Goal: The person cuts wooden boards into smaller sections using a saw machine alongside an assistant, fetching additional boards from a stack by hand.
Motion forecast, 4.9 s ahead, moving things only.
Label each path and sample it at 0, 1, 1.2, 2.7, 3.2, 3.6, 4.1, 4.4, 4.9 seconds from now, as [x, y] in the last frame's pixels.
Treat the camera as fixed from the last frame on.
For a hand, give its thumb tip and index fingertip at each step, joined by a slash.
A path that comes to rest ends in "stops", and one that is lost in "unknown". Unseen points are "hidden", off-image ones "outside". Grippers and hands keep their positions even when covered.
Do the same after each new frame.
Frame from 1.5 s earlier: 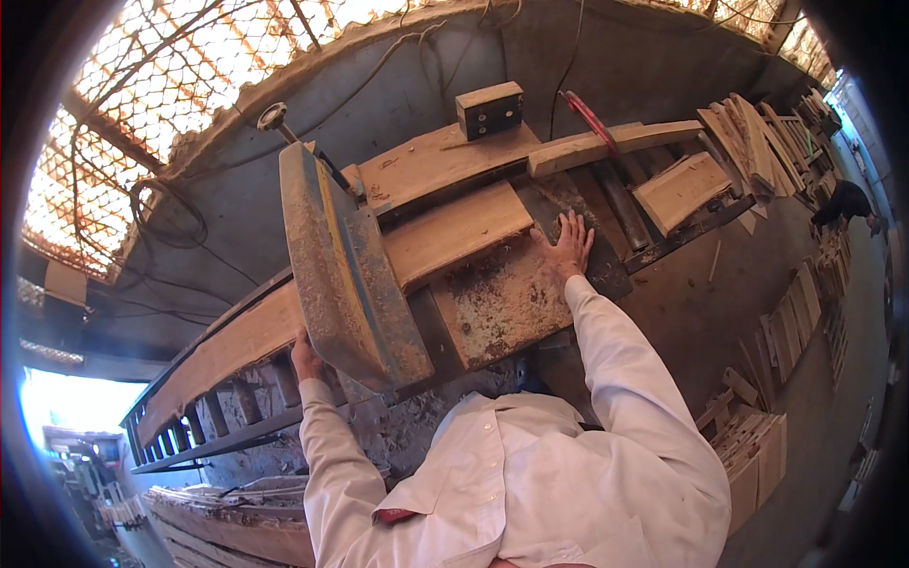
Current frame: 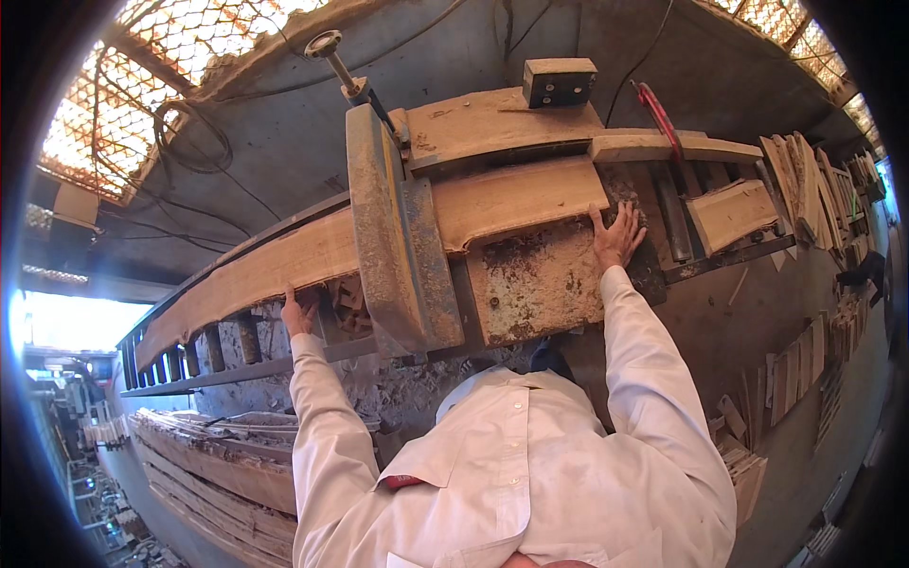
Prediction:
long live-edge wooden board: [313, 253] [309, 254] [304, 259] [241, 292] [281, 268] [295, 256] [301, 254] [304, 256] [321, 250]
left hand: [286, 286]/[297, 290] [292, 281]/[302, 284] [285, 288]/[296, 291] [309, 297]/[309, 291] [278, 298]/[293, 301] [322, 277]/[322, 274] [308, 282]/[320, 277] [316, 280]/[328, 277] [310, 279]/[321, 281]

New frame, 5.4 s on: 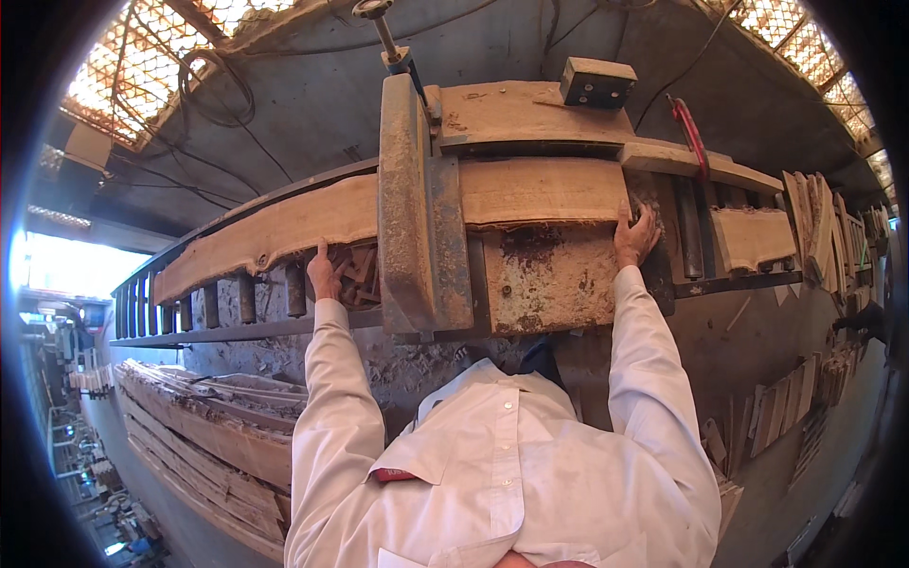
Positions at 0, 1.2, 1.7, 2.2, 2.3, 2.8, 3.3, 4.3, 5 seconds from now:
long live-edge wooden board: [341, 212] [281, 230] [258, 239] [301, 229] [318, 231] [324, 219] [339, 219] [321, 220] [356, 213]
short cut board section: hidden [543, 191] [604, 245] [745, 243] stops
left hand: [321, 241]/[332, 245] [324, 238]/[331, 252] [288, 262]/[284, 253] [362, 245]/[360, 244] [368, 250]/[374, 255] [302, 246]/[311, 248] [347, 247]/[358, 244] [315, 245]/[329, 247] [313, 243]/[324, 248]

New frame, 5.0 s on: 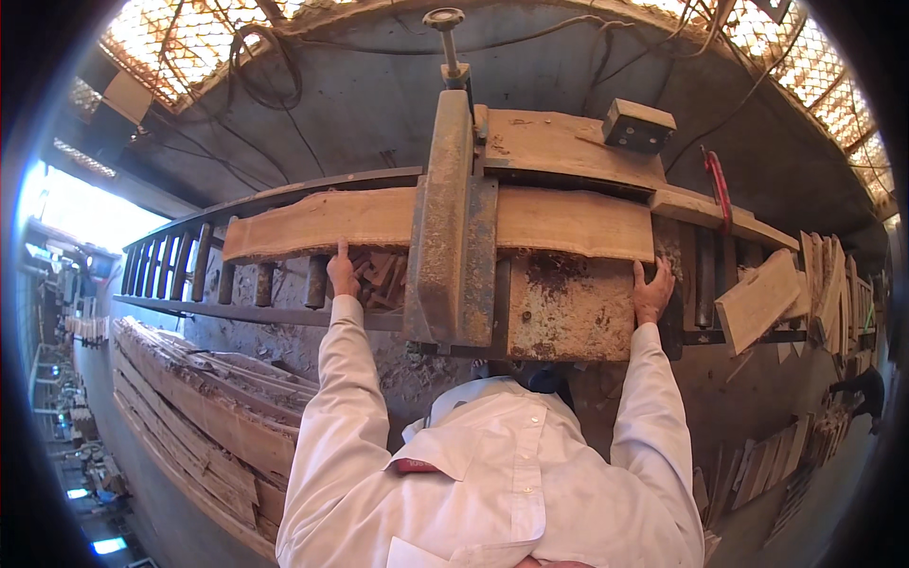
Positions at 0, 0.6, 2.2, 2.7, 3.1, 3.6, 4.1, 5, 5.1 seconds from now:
long live-edge wooden board: [391, 217] [393, 216] [322, 221] [362, 226] [394, 218] [384, 226] [404, 226] [511, 225] [502, 225]
short cut board section: hidden hidden [750, 295] [771, 289] stops
left hand: [342, 239]/[351, 246] [341, 239]/[352, 246] [359, 252]/[350, 239] [344, 258]/[354, 254] [343, 258]/[335, 246] [353, 251]/[359, 252] [366, 256]/[371, 268] [350, 250]/[346, 247] unknown
right hand: [637, 265]/[660, 259] [648, 263]/[661, 261] [781, 317]/[776, 317] [621, 257]/[635, 239] [627, 280]/[644, 266] [602, 253]/[618, 238] [635, 264]/[636, 255] [646, 273]/[665, 270] [644, 271]/[663, 268]

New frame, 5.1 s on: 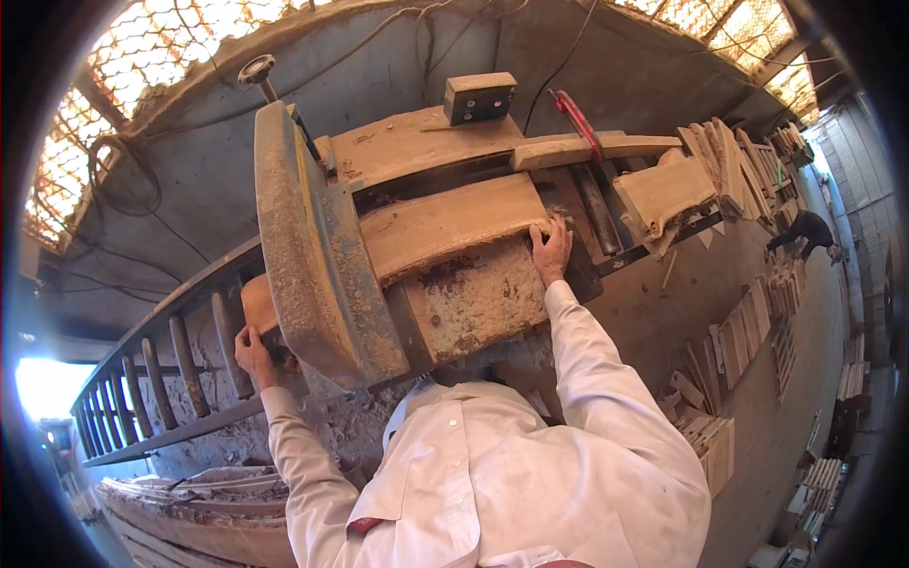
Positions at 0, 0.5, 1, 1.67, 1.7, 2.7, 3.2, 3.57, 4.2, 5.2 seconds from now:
long live-edge wooden board: [384, 241] [402, 234] [393, 234] [397, 232] [394, 233] [394, 231] [249, 316] [227, 422] [328, 334] [694, 183]
short cut board section: hidden hidden hidden hidden hidden hidden [461, 208] [468, 237] [670, 187] [644, 189]
right hand: [536, 228]/[555, 217] [524, 233]/[537, 215] [527, 227]/[544, 210] [534, 223]/[549, 208] [532, 224]/[547, 208] [519, 228]/[538, 221] [445, 245]/[449, 238] [465, 263]/[465, 265] [682, 210]/[689, 221] [603, 406]/[598, 412]

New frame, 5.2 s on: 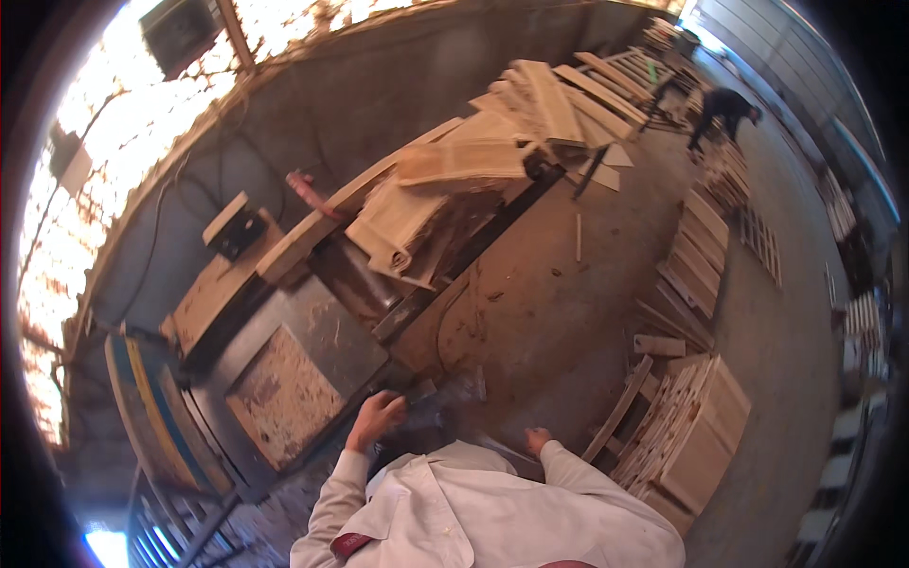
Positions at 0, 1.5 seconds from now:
right hand: [526, 430]/[526, 437] [370, 505]/[374, 501]

